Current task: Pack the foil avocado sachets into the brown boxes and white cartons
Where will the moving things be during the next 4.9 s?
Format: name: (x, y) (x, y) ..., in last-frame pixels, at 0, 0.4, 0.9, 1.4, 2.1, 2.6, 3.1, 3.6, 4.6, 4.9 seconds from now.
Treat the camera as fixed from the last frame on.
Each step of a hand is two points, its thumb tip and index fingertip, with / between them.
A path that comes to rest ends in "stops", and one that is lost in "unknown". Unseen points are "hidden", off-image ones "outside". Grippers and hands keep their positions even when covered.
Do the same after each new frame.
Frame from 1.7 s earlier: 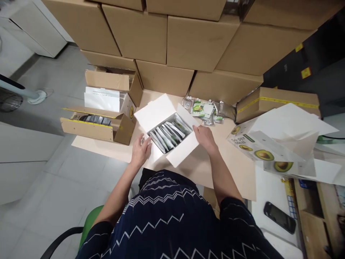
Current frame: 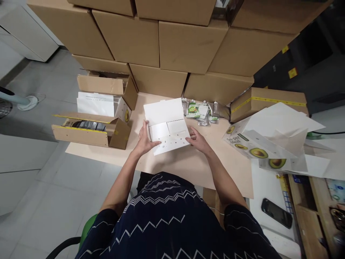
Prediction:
white Super Meal avocado carton: (168, 134) (168, 134) (167, 136) (151, 107) (153, 92) (153, 95) stops
white Super Meal avocado carton: (267, 137) (267, 137) (267, 137) (267, 137) (271, 132) (211, 152) (182, 156) (179, 156) (181, 149) (184, 152)
left hand: (161, 143)/(144, 120) (158, 140)/(140, 117) (162, 152)/(165, 139) (153, 117)/(153, 105) (162, 104)/(160, 91) (227, 153)/(230, 150) (186, 162)/(183, 158) (186, 186)/(180, 167) (178, 170)/(181, 173) (180, 172)/(184, 174)
right hand: (186, 138)/(190, 126) (186, 138)/(188, 129) (184, 136)/(183, 132) (169, 124)/(169, 121) (268, 146)/(280, 137) (228, 168)/(220, 168) (207, 153)/(197, 151) (192, 147)/(189, 132) (200, 110)/(197, 113) unknown

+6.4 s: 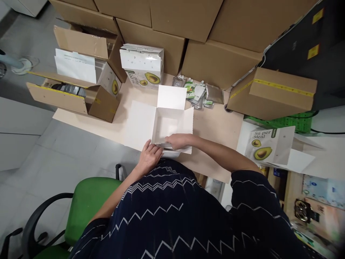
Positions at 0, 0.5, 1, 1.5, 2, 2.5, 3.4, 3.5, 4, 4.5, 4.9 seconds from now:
silver foil spout sachet: (166, 147) (169, 147) (168, 149) (172, 151) (172, 151) (173, 150) hidden hidden hidden hidden hidden
silver foil spout sachet: (214, 94) (214, 94) (214, 94) (214, 94) (214, 94) (222, 96) (166, 143) (166, 142) (170, 147) stops
left hand: (162, 152)/(163, 149) (166, 151)/(169, 139) (167, 151)/(165, 149) (163, 153)/(171, 152) (165, 153)/(171, 152) (163, 152)/(172, 150) (165, 152)/(175, 148) (166, 152)/(174, 148) (168, 149)/(169, 141) (168, 150)/(169, 147) (166, 150)/(169, 147)
right hand: (172, 146)/(168, 147) (167, 150)/(169, 152) (167, 150)/(173, 151) (183, 114)/(181, 117) (203, 100)/(211, 88) (214, 102)/(216, 96) (172, 147)/(170, 143) (171, 147)/(171, 145) (168, 149)/(171, 151) (172, 141)/(172, 143) (208, 100)/(209, 99)

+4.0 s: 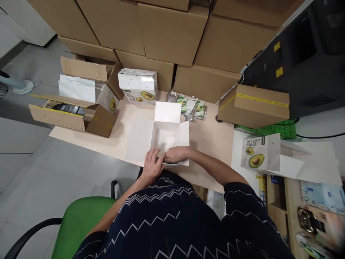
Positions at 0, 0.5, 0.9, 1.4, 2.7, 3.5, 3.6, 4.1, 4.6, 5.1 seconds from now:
silver foil spout sachet: (200, 117) (200, 117) (200, 117) (200, 119) (204, 123) (168, 155) (168, 155) (167, 154) stops
silver foil spout sachet: hidden hidden hidden hidden hidden (191, 116) (191, 116) (190, 116) (189, 116) (189, 141)
left hand: (165, 162)/(164, 154) (164, 163)/(165, 160) (163, 163)/(165, 160) (162, 163)/(165, 161) (165, 164)/(166, 161) (164, 163)/(164, 155) (164, 163)/(164, 153) (165, 164)/(168, 156) stops
right hand: (164, 162)/(168, 164) (167, 155)/(167, 156) (199, 113)/(200, 112) (199, 123)/(199, 122) (208, 124)/(211, 121) (166, 157)/(165, 157) (168, 157)/(166, 157) (179, 119)/(176, 119) (192, 120)/(192, 122) (191, 137)/(196, 137)

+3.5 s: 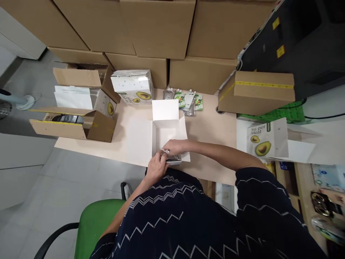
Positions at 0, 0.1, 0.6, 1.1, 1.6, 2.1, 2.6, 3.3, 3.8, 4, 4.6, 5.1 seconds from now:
silver foil spout sachet: (189, 112) (189, 112) (189, 111) (189, 111) (191, 136) (191, 138) (198, 125) (168, 150) (171, 153) stops
left hand: (168, 162)/(167, 154) (168, 162)/(167, 152) (168, 162)/(171, 154) (169, 162)/(171, 154) (169, 162)/(172, 155) (169, 162)/(172, 155) (169, 163)/(172, 155) (169, 163)/(173, 155) (168, 158)/(168, 148) (167, 151)/(167, 142) (170, 147)/(170, 139) (168, 151)/(169, 150)
right hand: (169, 155)/(168, 156) (170, 156)/(169, 156) (177, 116)/(174, 116) (192, 115)/(192, 117) (192, 132)/(197, 131) (190, 131)/(191, 129) (204, 120)/(203, 114) (170, 143)/(164, 144) (173, 147)/(169, 149) (170, 146)/(166, 147) (193, 127)/(194, 125) (198, 122)/(199, 121)

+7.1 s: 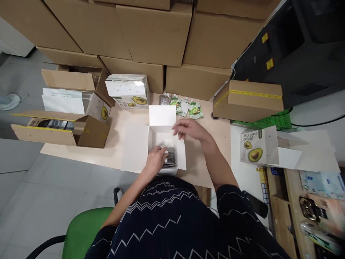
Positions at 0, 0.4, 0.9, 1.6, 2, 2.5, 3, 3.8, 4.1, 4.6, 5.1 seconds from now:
green and white avocado sachet: (195, 110) (194, 109) (194, 114) (193, 122) (198, 112) (160, 142) (165, 148) (167, 145) (166, 145) (167, 144) (168, 148)
green and white avocado sachet: (184, 108) (184, 108) (184, 108) (184, 108) (184, 108) (184, 108) (184, 108) (184, 108) (184, 109) (185, 113) (193, 109)
right hand: (175, 127)/(173, 129) (194, 114)/(197, 110) (198, 126)/(197, 127) (194, 117)/(199, 118) (207, 112)/(209, 111) (162, 141)/(159, 141) (165, 144)/(163, 144) (176, 118)/(174, 119) (188, 105)/(191, 104) (187, 111)/(190, 111) (200, 108)/(199, 104)

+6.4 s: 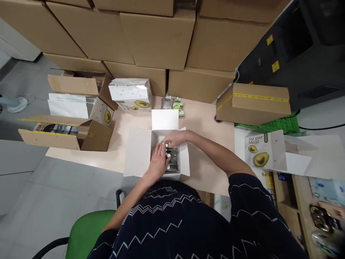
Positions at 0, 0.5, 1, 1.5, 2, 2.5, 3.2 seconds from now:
green and white avocado sachet: (178, 107) (178, 108) (191, 133) (192, 137) (165, 131) (164, 142) (169, 145)
right hand: (169, 146)/(167, 147) (179, 112)/(181, 114) (192, 133)/(198, 128) (191, 134)/(194, 132) (172, 129)/(171, 127) (167, 142)/(168, 144) (168, 142)/(166, 143)

